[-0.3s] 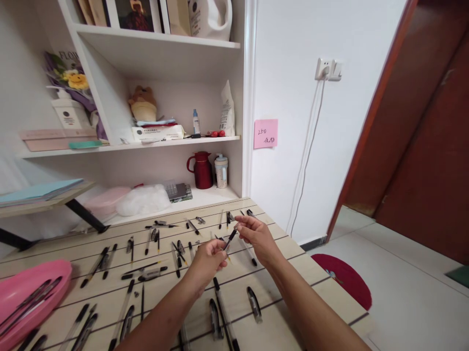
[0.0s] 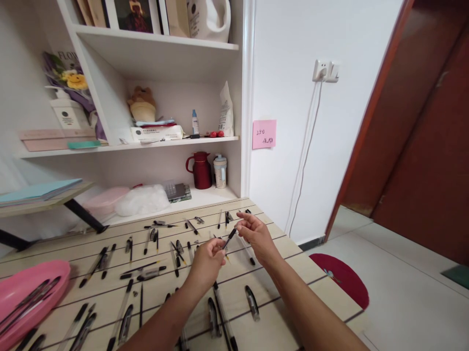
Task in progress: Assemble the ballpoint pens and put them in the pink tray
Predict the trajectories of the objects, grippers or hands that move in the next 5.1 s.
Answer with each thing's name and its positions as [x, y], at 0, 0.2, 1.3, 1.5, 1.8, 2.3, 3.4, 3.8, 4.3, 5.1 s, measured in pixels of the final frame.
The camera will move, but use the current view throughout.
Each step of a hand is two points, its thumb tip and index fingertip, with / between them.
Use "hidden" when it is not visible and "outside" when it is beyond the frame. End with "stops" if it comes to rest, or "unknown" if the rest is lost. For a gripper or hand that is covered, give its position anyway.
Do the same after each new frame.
clear ballpoint pen with black grip: [226, 244] [226, 243] [227, 246] [227, 247] [227, 247] [225, 246] [223, 248] [219, 250] [212, 255] [208, 258]
translucent pen cap with black clip: [251, 302] [251, 302] [251, 302] [251, 302] [251, 302] [251, 302] [251, 302] [251, 302] [246, 292] [218, 247]
left hand: [227, 252]/[228, 246] [227, 253]/[228, 246] [228, 255]/[230, 247] [229, 255]/[231, 247] [228, 255]/[229, 248] [225, 254]/[228, 247] [222, 257]/[225, 250] [219, 259]/[222, 252] [211, 265]/[212, 257] [209, 268]/[212, 261]
right hand: [238, 227]/[237, 216] [239, 227]/[238, 215] [242, 226]/[235, 224] [238, 229]/[238, 229] [237, 230]/[237, 229] [236, 231]/[235, 228] [234, 234]/[234, 232] [232, 234]/[233, 235] [247, 294]/[242, 281] [225, 239]/[226, 233]

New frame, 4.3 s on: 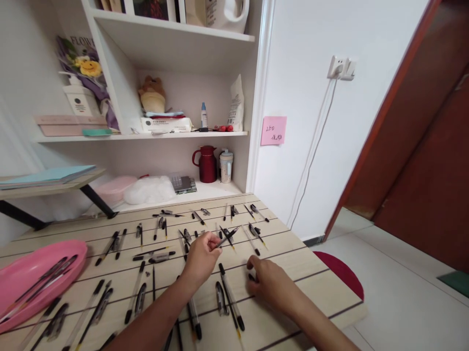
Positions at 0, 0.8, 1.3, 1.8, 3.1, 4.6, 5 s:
clear ballpoint pen with black grip: [221, 243] [218, 245] [220, 248] [153, 238] hidden hidden hidden
translucent pen cap with black clip: [252, 278] [230, 234] [231, 239] [163, 228] hidden hidden hidden
clear pen barrel with black ends: [231, 295] [231, 295] [231, 295] [231, 295] [231, 295] [203, 277] [208, 271]
thin black ink refill: [231, 305] [231, 305] [231, 305] [231, 305] [231, 305] [238, 277] [240, 243]
left hand: [220, 252]/[220, 245] [218, 254]/[221, 248] [220, 254]/[223, 255] [142, 250]/[149, 249] [202, 323]/[211, 312] [207, 266]/[211, 269] [211, 275]/[216, 277]
right hand: [253, 280]/[248, 268] [236, 228]/[236, 223] [237, 233]/[236, 228] [235, 241]/[232, 244] [240, 312]/[238, 305] [253, 290]/[243, 276] [240, 252]/[238, 257]

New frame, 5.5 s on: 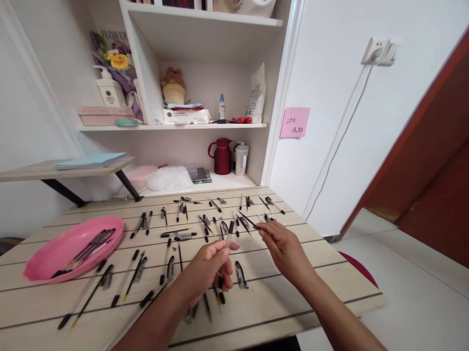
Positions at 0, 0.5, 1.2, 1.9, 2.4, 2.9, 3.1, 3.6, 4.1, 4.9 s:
clear pen barrel with black ends: [227, 247] [199, 224] [223, 236] [224, 235] [226, 235] [228, 238] [227, 240] [227, 246] [227, 245] [214, 229]
thin black ink refill: [252, 223] [227, 227] [246, 205] [247, 208] [248, 207] [250, 208] [249, 208] [249, 210] [251, 208] [245, 208]
left hand: [231, 249]/[238, 250] [218, 220]/[217, 223] [227, 237]/[231, 236] [228, 237]/[232, 236] [230, 237]/[234, 236] [230, 237]/[235, 236] [233, 241]/[236, 235] [234, 241]/[239, 239] [235, 246]/[236, 238] [220, 233]/[220, 228]
right hand: [263, 233]/[254, 229] [236, 233]/[235, 234] [263, 192]/[260, 195] [262, 193]/[259, 196] [261, 194]/[257, 195] [262, 193]/[258, 195] [262, 194]/[258, 195] [262, 194]/[258, 196] [261, 195]/[261, 190] [266, 196]/[261, 197]

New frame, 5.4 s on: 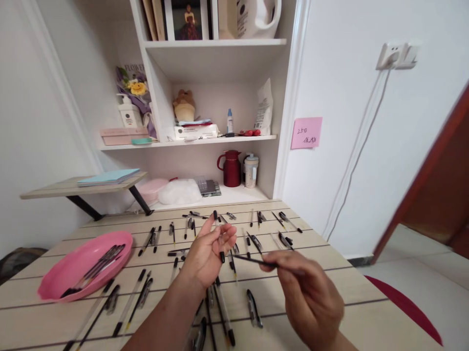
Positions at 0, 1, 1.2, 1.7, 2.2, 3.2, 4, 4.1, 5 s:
clear pen barrel with black ends: [219, 237] [228, 255] [231, 268] [242, 292] [231, 299] [226, 291] [232, 281] [233, 271] [231, 255]
thin black ink refill: [260, 262] [267, 311] [265, 299] [262, 276] [260, 275] [299, 254] [260, 247] [252, 241] [238, 232]
left hand: [222, 230]/[218, 217] [229, 246]/[222, 228] [234, 255]/[231, 235] [247, 276]/[249, 274] [246, 290]/[247, 279] [239, 284]/[246, 275] [244, 274]/[254, 267] [244, 266]/[253, 261] [237, 247]/[247, 249]
right hand: [285, 273]/[282, 264] outside unknown

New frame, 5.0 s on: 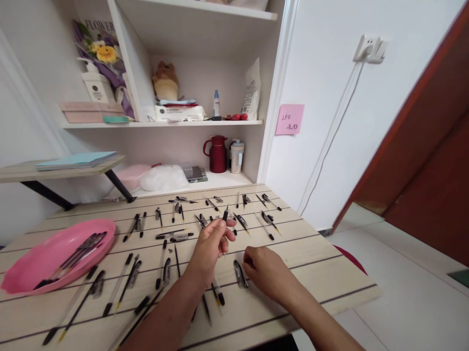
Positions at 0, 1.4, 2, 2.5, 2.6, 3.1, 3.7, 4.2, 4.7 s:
clear pen barrel with black ends: [221, 230] [229, 237] [229, 236] [228, 236] [227, 236] [226, 237] [226, 240] [224, 242] [211, 238]
small pen tip cone: hidden [244, 212] [240, 220] [241, 223] hidden hidden hidden hidden hidden
left hand: [226, 222]/[234, 225] [237, 231]/[243, 236] [236, 232]/[241, 239] [233, 233]/[238, 242] [233, 234]/[239, 242] [232, 236]/[237, 245] [233, 238]/[233, 254] [230, 240]/[233, 255] [218, 236]/[223, 238]
right hand: [249, 265]/[247, 270] [247, 212]/[245, 209] [241, 220]/[239, 220] [243, 220]/[239, 219] [240, 222]/[241, 224] [238, 225]/[237, 223] [239, 228]/[239, 226] [237, 231]/[234, 227] [237, 263]/[231, 252]

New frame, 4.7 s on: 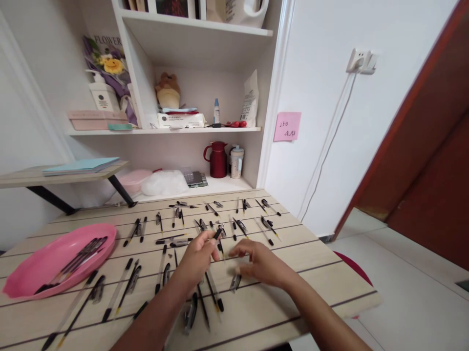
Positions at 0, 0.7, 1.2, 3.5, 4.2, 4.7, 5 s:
clear pen barrel with black ends: [210, 243] [216, 253] [221, 257] [69, 248] hidden hidden hidden
translucent pen cap with black clip: [236, 280] [243, 232] [238, 244] hidden hidden hidden hidden
left hand: [218, 240]/[223, 242] [223, 251]/[226, 247] [227, 260]/[233, 251] [80, 250]/[85, 244] [181, 348]/[187, 329] [194, 310]/[198, 302] [196, 265]/[199, 268]
right hand: [236, 268]/[230, 257] [251, 229]/[249, 226] [243, 238]/[241, 232] [237, 267]/[242, 275] [232, 273]/[236, 278] [217, 286]/[216, 278] [222, 282]/[218, 272]

